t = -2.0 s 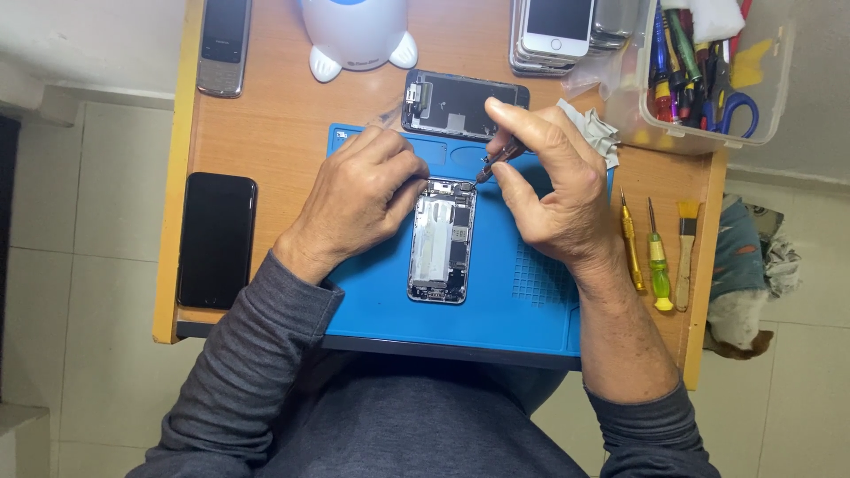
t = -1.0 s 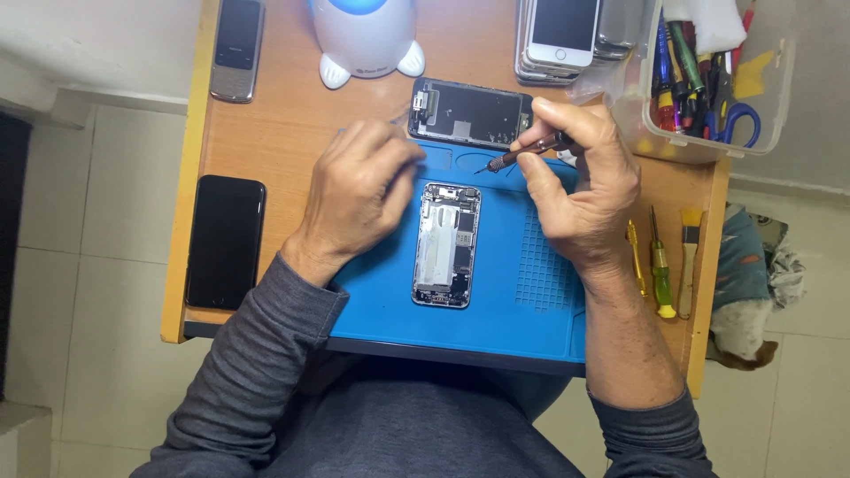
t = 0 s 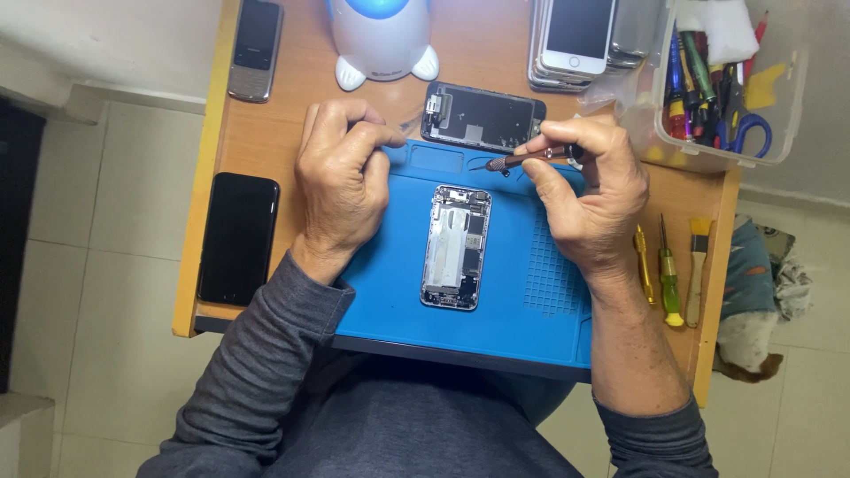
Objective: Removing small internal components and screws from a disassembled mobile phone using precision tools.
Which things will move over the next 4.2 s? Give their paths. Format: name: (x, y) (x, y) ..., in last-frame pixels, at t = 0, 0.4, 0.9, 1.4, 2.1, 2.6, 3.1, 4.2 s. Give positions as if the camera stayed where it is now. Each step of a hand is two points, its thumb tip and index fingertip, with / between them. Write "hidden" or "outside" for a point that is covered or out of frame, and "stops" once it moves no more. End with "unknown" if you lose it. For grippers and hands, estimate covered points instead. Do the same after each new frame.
copper-brown precision screwdriver: (531, 157) (527, 155) (474, 162) (440, 166) (444, 167) (551, 154) stops
left hand: (369, 139)/(399, 141) (360, 139)/(392, 137) (323, 124)/(350, 142) (338, 134)/(359, 156) (363, 135)/(375, 163) (347, 134)/(366, 141) (342, 135)/(362, 143) (344, 143)/(366, 143)
right hand: (528, 153)/(548, 127) (529, 149)/(558, 131) (476, 165)/(491, 153) (441, 172)/(449, 168) (445, 170)/(451, 166) (561, 140)/(583, 122) (549, 142)/(569, 121) (545, 144)/(565, 124)

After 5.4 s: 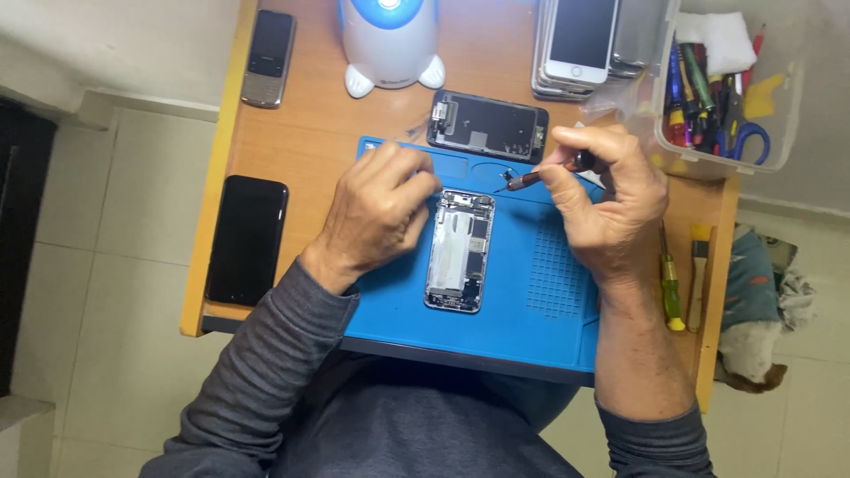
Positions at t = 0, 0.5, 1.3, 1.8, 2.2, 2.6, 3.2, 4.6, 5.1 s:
copper-brown precision screwdriver: (545, 173) (545, 167) (541, 172) (528, 175) (520, 177) (517, 178) (507, 184) stops
right hand: (544, 161)/(561, 134) (546, 154)/(558, 129) (537, 162)/(552, 137) (520, 168)/(532, 142) (514, 170)/(525, 143) (509, 172)/(520, 146) (498, 184)/(497, 152) (501, 171)/(508, 125) (499, 176)/(505, 132)

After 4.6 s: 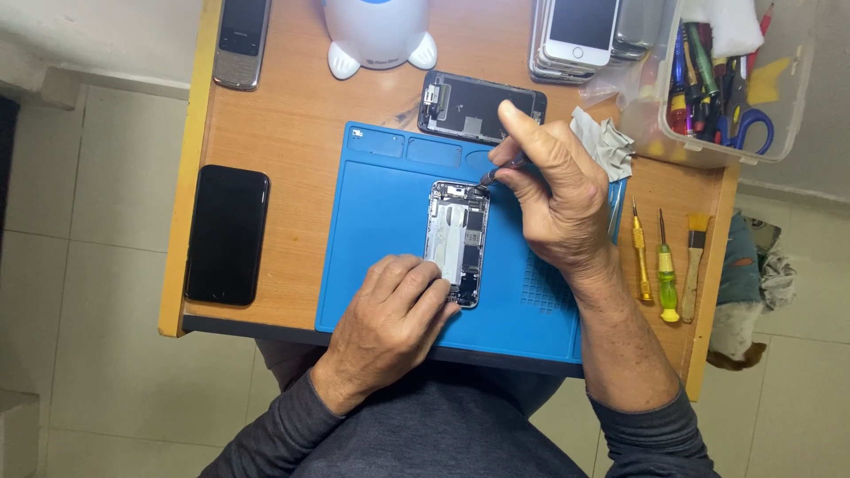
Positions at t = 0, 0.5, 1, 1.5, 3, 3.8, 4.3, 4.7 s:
right hand: (499, 161)/(508, 112) (497, 166)/(505, 120) (501, 163)/(504, 114) (502, 162)/(499, 121) (509, 159)/(503, 121) (517, 156)/(521, 129) stops

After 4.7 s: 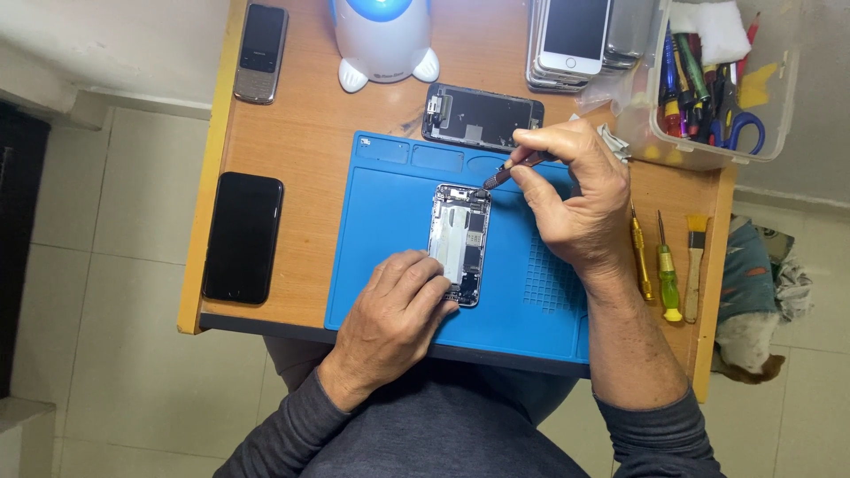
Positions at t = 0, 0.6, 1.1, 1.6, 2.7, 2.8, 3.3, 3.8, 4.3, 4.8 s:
copper-brown precision screwdriver: (515, 166) (467, 171) (429, 174) (429, 179) (476, 174) (477, 176) (489, 176) (492, 177) (497, 170) (586, 212)
left hand: (458, 299)/(449, 286) (406, 243)/(395, 230) (371, 190)/(361, 170) (384, 191)/(380, 161) (363, 184)/(371, 156) (359, 182)/(370, 155) (363, 182)/(369, 156) (364, 183)/(371, 156) (378, 187)/(376, 167) (542, 366)/(517, 355)
right hand: (513, 159)/(517, 133) (472, 164)/(492, 156) (438, 170)/(458, 167) (433, 174)/(454, 174) (470, 160)/(490, 160) (472, 160)/(490, 160) (480, 161)/(500, 162) (481, 164)/(501, 164) (484, 160)/(504, 162) (563, 205)/(577, 216)

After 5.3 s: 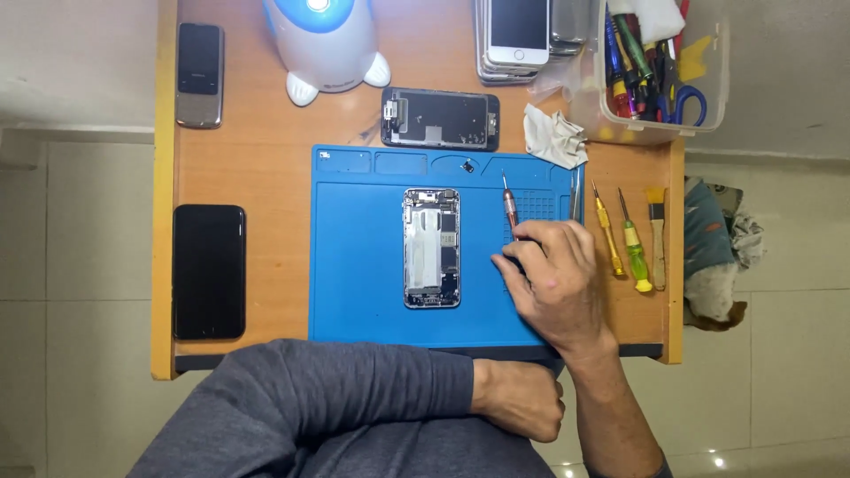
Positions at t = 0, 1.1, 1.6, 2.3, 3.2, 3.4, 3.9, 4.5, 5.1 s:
copper-brown precision screwdriver: (513, 216) (496, 183) stops
metal tweezers: (576, 199) (579, 225) (486, 213) (479, 214) (480, 215) (491, 214) (484, 209) (478, 204) (416, 190)
small dark metal phone bracket: (449, 198) (449, 198) (449, 198) (449, 198) (449, 193) (447, 191) (448, 190) (447, 191) (384, 182)
left hand: (537, 413)/(531, 417) (523, 393)/(518, 397) (523, 394)/(518, 401) (527, 402)/(519, 403) (523, 398)/(517, 404) (526, 396)/(519, 404) (524, 397)/(520, 405) (529, 401)/(529, 401) (526, 411)/(524, 408)
right hand: (497, 254)/(511, 251) (580, 240)/(581, 208) (495, 222)/(486, 200) (486, 224)/(481, 203) (489, 225)/(482, 202) (501, 222)/(495, 199) (492, 213)/(488, 198) (492, 211)/(486, 197) (428, 196)/(422, 186)

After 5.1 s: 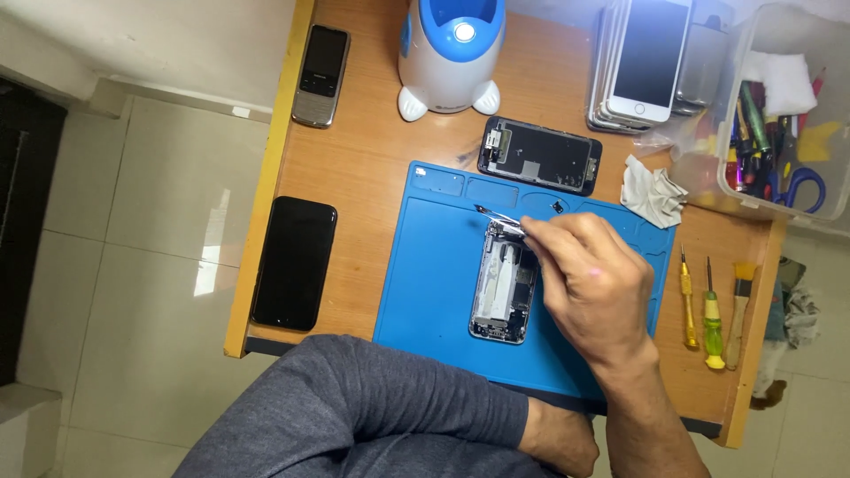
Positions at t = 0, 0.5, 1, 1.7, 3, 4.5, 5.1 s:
copper-brown precision screwdriver: (635, 248) (635, 248) (635, 248) (635, 248) (635, 248) (636, 256) (638, 268)
metal tweezers: (518, 224) (476, 190) (471, 187) (665, 294) (662, 287) (656, 279) (656, 279)
small dark metal phone bracket: (482, 208) (440, 178) (435, 178) (433, 170) stops
green and yellow screwdriver: (712, 320) (712, 320) (712, 320) (712, 320) (717, 300) (719, 312) (719, 312)
slim gold screwdriver: (688, 299) (688, 299) (688, 299) (688, 299) (702, 282) (704, 293) (704, 293)
right hand: (528, 233)/(526, 222) (488, 194)/(482, 186) (487, 193)/(481, 182) (661, 298)/(671, 274) (653, 301)/(673, 283) (603, 307)/(595, 291) (629, 310)/(626, 301)

